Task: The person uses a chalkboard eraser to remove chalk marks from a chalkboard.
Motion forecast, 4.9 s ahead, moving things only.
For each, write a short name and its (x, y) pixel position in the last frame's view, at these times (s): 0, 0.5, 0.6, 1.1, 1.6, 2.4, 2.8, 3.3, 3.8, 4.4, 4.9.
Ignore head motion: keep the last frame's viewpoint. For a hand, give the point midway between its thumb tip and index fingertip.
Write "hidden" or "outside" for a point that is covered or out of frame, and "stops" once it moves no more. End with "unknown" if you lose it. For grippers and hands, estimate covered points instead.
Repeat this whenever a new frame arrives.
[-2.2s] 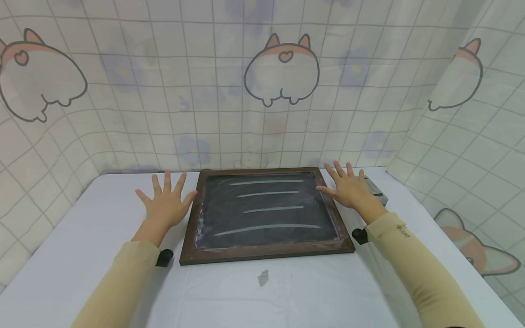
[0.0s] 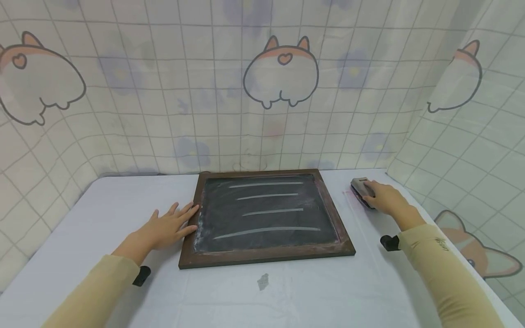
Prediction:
gray chalkboard eraser: (365, 192) (364, 191) (364, 189) (360, 185) (343, 191) (312, 221) (310, 221) (287, 223) (252, 227) (224, 233) (292, 222)
right hand: (360, 188) (359, 188) (359, 186) (358, 183) (340, 191) (311, 219) (310, 221) (289, 222) (255, 228) (231, 234) (293, 222)

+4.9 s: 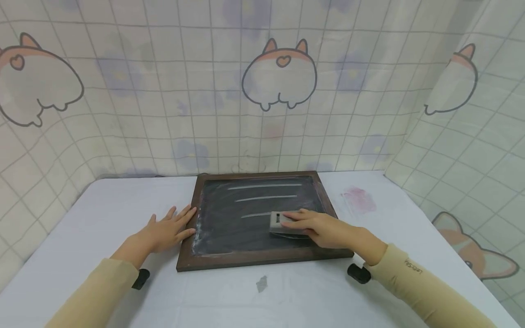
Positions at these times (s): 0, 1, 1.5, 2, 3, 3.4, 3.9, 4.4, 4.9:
gray chalkboard eraser: (290, 223) (269, 222) (262, 222) (302, 218) (273, 219) (313, 212) (299, 208) (249, 211) (260, 210)
right hand: (292, 223) (275, 223) (265, 223) (304, 220) (278, 218) (314, 212) (301, 208) (254, 213) (264, 210)

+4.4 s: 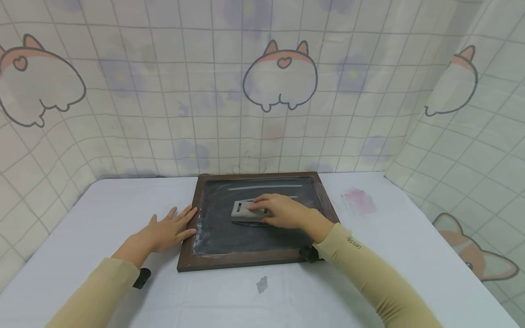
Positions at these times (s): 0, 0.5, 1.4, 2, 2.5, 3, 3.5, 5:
gray chalkboard eraser: (250, 211) (261, 211) (246, 216) (264, 210) (276, 203) (242, 222) (282, 198) (302, 193)
right hand: (255, 213) (265, 211) (251, 218) (267, 211) (277, 205) (247, 222) (282, 200) (301, 194)

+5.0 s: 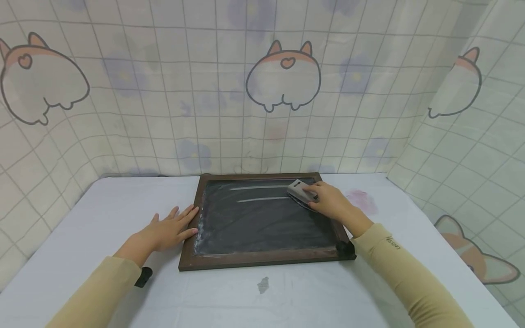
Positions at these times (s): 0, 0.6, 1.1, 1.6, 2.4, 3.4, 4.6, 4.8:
gray chalkboard eraser: (304, 194) (263, 197) (245, 201) (291, 194) (260, 196) (292, 190) (300, 190) (313, 187)
right hand: (303, 195) (265, 198) (247, 201) (292, 193) (262, 196) (291, 190) (301, 189) (310, 186)

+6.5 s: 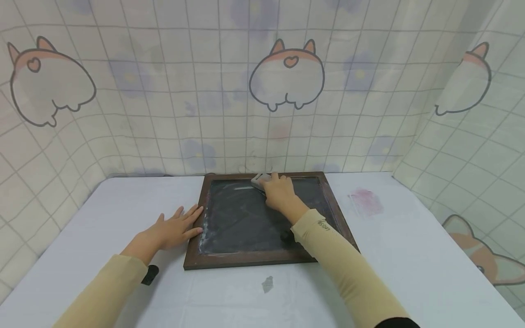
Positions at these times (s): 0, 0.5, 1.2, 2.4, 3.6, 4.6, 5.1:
gray chalkboard eraser: (265, 185) (224, 193) hidden (267, 187) (244, 231) (302, 193) (312, 190)
right hand: (263, 187) (226, 195) unknown

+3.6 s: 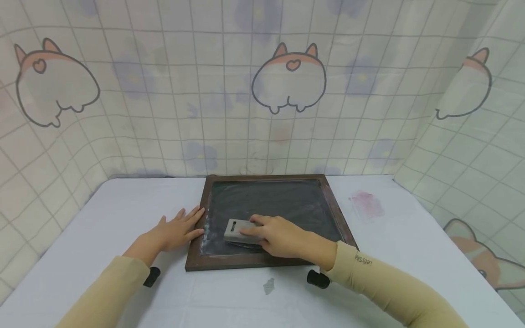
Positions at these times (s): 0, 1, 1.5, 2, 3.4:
gray chalkboard eraser: (245, 232) (304, 195) (313, 192) (347, 198) (374, 201)
right hand: (252, 230) (304, 195) (315, 194) (351, 203) (373, 200)

